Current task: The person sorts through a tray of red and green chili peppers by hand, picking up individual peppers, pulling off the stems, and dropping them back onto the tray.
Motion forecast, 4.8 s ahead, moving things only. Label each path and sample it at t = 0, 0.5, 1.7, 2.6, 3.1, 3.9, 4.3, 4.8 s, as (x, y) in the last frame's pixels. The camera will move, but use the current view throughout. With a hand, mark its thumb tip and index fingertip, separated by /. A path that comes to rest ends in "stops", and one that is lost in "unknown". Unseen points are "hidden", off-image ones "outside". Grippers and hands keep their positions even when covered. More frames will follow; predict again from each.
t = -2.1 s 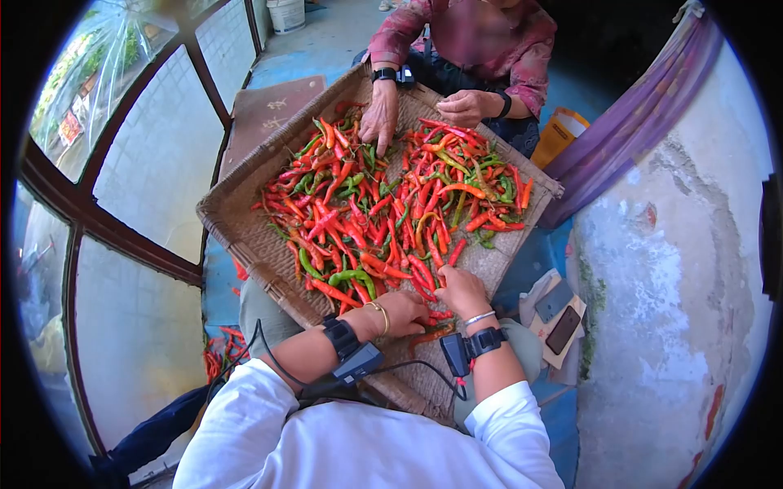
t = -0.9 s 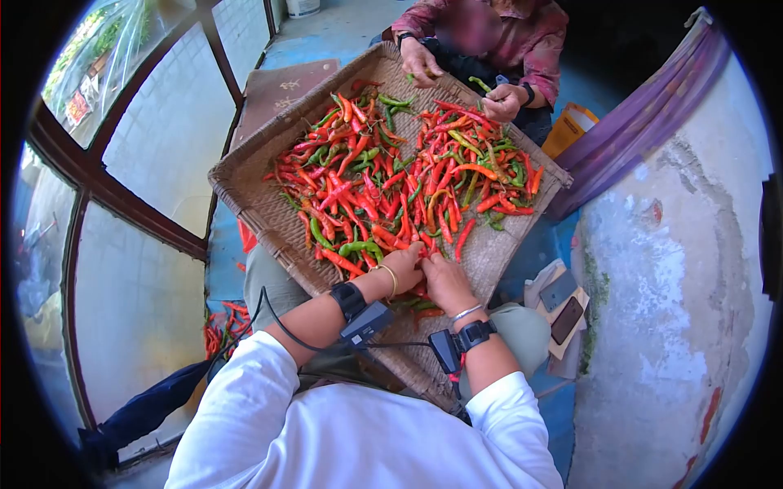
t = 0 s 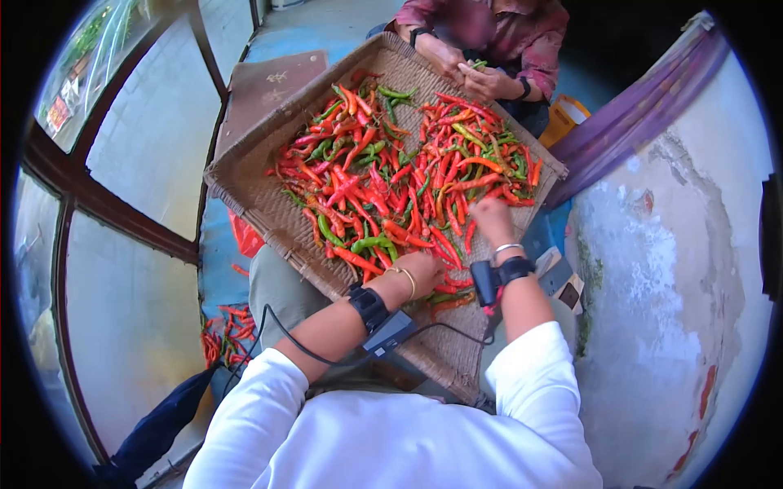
left hand: (440, 275)/(441, 272) (439, 282)/(445, 269) (416, 250)/(413, 242) (426, 259)/(433, 245) (433, 240)/(435, 231) (404, 230)/(395, 221) (402, 229)/(396, 223) (424, 229)/(413, 220)
right hand: (467, 209)/(478, 206) (477, 236)/(482, 222) (504, 190)/(493, 192) (451, 238)/(450, 220) (451, 228)/(445, 225) (468, 183)/(463, 182) (412, 225)/(407, 209) (424, 213)/(428, 202)

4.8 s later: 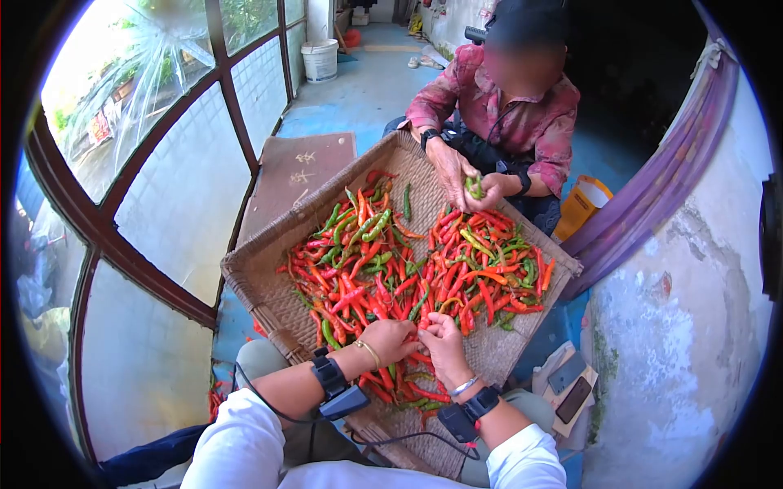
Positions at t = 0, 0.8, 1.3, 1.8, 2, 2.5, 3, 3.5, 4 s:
short orange chili pepper: hidden hidden (435, 320) (417, 355) (414, 344) hidden hidden hidden hidden
dark green chili pepper: (418, 306) (418, 306) (418, 306) (418, 306) (418, 306) (418, 306) (424, 305) (425, 308) (436, 303)
left hand: (419, 345)/(410, 335) (397, 337)/(394, 327) (403, 344)/(402, 333) (407, 349)/(413, 335) (403, 342)/(405, 331) (413, 337)/(409, 320) (415, 328)/(417, 307) (416, 329)/(419, 317) (423, 315)/(427, 323)
right hand: (421, 329)/(427, 317) (469, 295)/(461, 298) (431, 328)/(436, 313) (420, 347)/(414, 342) (419, 349)/(418, 342) (498, 287)/(493, 281) (424, 322)/(421, 314) (420, 322)/(418, 325) (431, 316)/(428, 310)

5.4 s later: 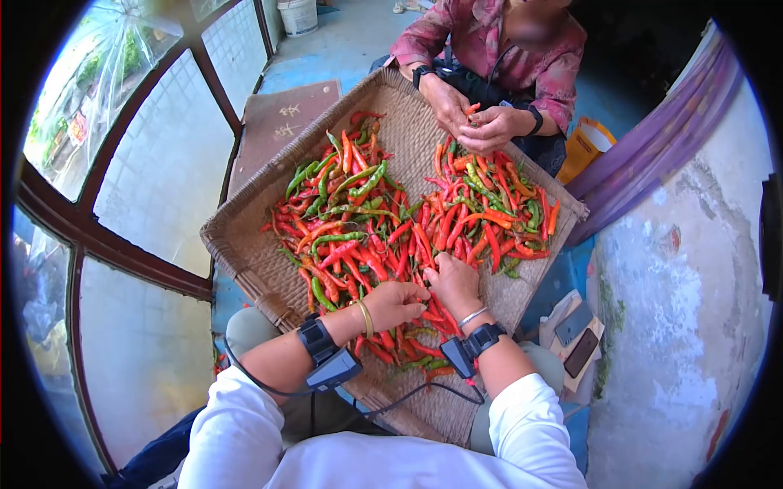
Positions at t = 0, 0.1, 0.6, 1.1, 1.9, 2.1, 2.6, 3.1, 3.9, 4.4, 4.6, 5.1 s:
long orange-red chili pepper: (423, 244) (424, 246) (413, 266) (438, 268) hidden hidden hidden hidden hidden hidden hidden hidden
small red chili pepper: hidden hidden hidden hidden hidden hidden hidden (436, 261) (424, 289) hidden hidden hidden
left hand: (421, 310)/(427, 298) (421, 304)/(427, 292) (418, 281)/(420, 284) (419, 300)/(413, 282) (423, 293)/(423, 267) (424, 300)/(423, 288) (425, 307)/(425, 300) (424, 308)/(427, 298) (420, 301)/(412, 295) (420, 304)/(415, 296) (396, 284)/(392, 276) (380, 317)/(366, 305)
right hand: (428, 271)/(440, 265) (432, 266)/(443, 267) (399, 303)/(399, 310) (470, 244)/(465, 251) (439, 270)/(440, 261) (443, 269)/(440, 270) (444, 247)/(451, 230) (438, 257)/(441, 250) (426, 290)/(422, 286) (518, 223)/(508, 216) (462, 253)/(456, 246) (401, 311)/(408, 300)

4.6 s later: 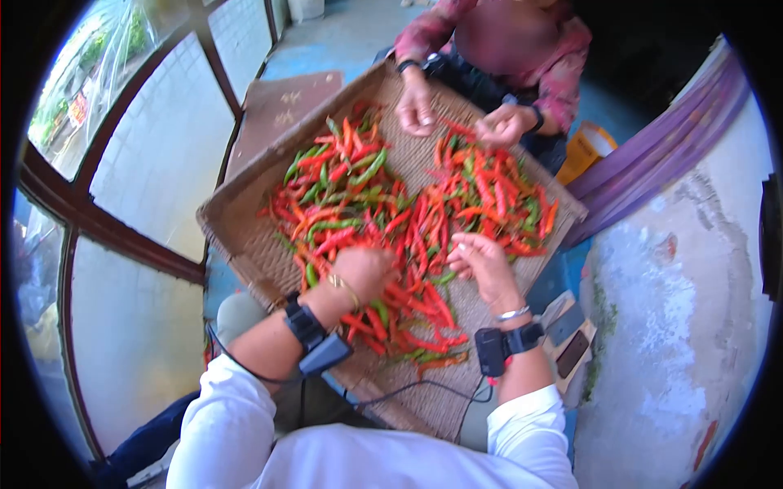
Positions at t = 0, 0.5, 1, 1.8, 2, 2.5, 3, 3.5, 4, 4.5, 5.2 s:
tapered red chili pepper: hidden (392, 292) (423, 278) (425, 273) (418, 278) hidden hidden hidden hidden hidden hidden
curved bright green chili pepper: hidden hidden hidden hidden hidden (399, 320) (399, 320) (423, 280) (440, 269) (467, 224) (455, 243)
left hand: (392, 274)/(388, 265) (375, 307)/(360, 294) (382, 315)/(385, 304) (412, 279)/(421, 285) (420, 296)/(421, 304) (411, 302)/(411, 295) (370, 306)/(376, 296) (398, 263)/(393, 245) (408, 292)/(412, 284) (401, 295)/(404, 278) (378, 311)/(384, 303)
right hand: (460, 246)/(454, 239) (395, 302)/(403, 291) (421, 282)/(426, 274) (431, 261)/(427, 258) (437, 256)/(432, 258) (483, 229)/(473, 218) (409, 301)/(408, 289) (424, 274)/(422, 271) (440, 261)/(438, 269) (443, 258)/(443, 246) (397, 317)/(402, 304)

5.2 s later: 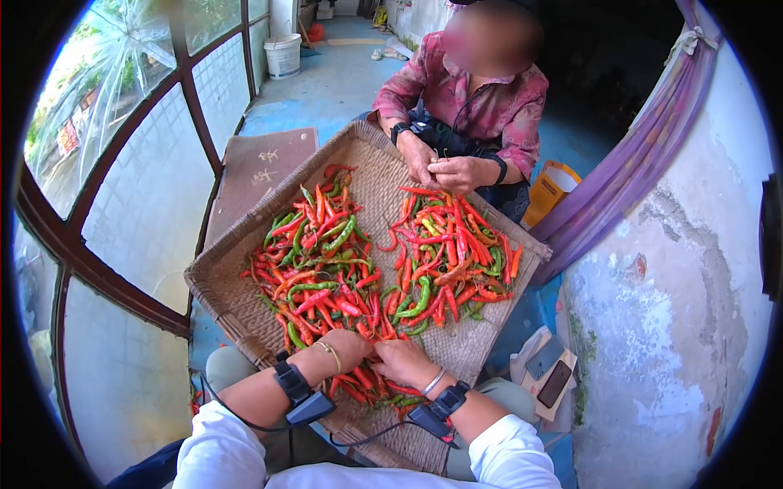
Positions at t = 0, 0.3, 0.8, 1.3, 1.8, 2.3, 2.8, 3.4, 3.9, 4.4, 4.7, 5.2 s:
curved orange chili pepper: hidden hidden (385, 329) (404, 324) hidden hidden hidden hidden hidden hidden hidden hidden
bunch of red and green chilies: hidden hidden hidden hidden hidden (311, 227) (311, 227) (311, 227) (311, 227) (320, 223) (321, 220) (329, 224)
left hand: (357, 363)/(362, 355) (374, 352)/(379, 347) (381, 329)/(385, 317) (386, 356)/(390, 347) (376, 369)/(380, 357) (371, 363)/(372, 360) (375, 334)/(375, 324) (370, 363)/(372, 350) (349, 299)/(348, 284) (337, 264)/(333, 219) (338, 250)/(325, 213) (328, 255)/(329, 220)
right hand: (375, 367)/(379, 355) (369, 358)/(372, 347) (374, 337)/(374, 333) (423, 308)/(414, 317) (410, 309)/(403, 309) (389, 374)/(393, 368) (393, 333)/(383, 319) (446, 280)/(447, 266) (390, 340)/(389, 329) (383, 345)/(383, 333) (386, 347)/(385, 336) (385, 351)/(384, 342)

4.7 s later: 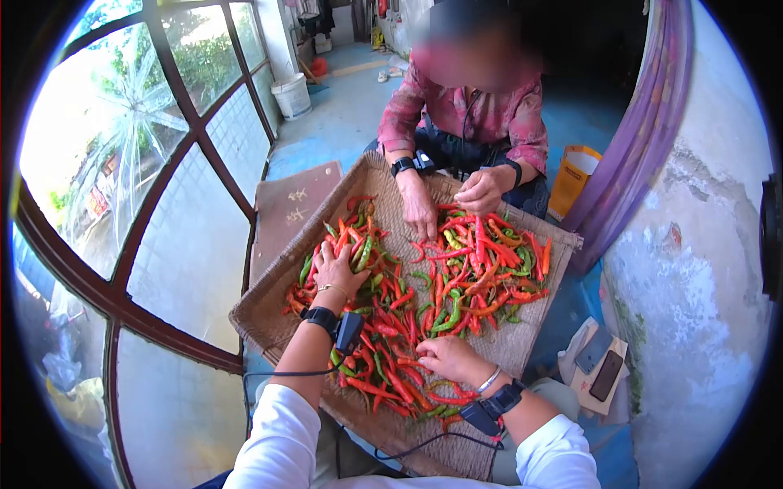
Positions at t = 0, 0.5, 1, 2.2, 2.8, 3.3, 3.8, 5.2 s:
bunch of red and green chilies: (345, 252) (354, 254) (362, 270) hidden hidden hidden hidden hidden
long red chili pepper: hidden hidden hidden (429, 381) (432, 389) (438, 403) (453, 286) (446, 285)
left hand: (367, 276)/(349, 244) (359, 283)/(355, 250) (361, 302)/(377, 279) (410, 396)/(417, 379) (428, 401)/(427, 392) (432, 388)/(434, 395) (426, 402)/(422, 388) (429, 391)/(427, 380)
right hand: (420, 362)/(420, 351) (420, 366)/(419, 358) (418, 365)/(418, 359) (434, 363)/(437, 370) (457, 398)/(450, 392) (437, 409)/(441, 415) (477, 296)/(469, 288) (470, 356)/(464, 343)

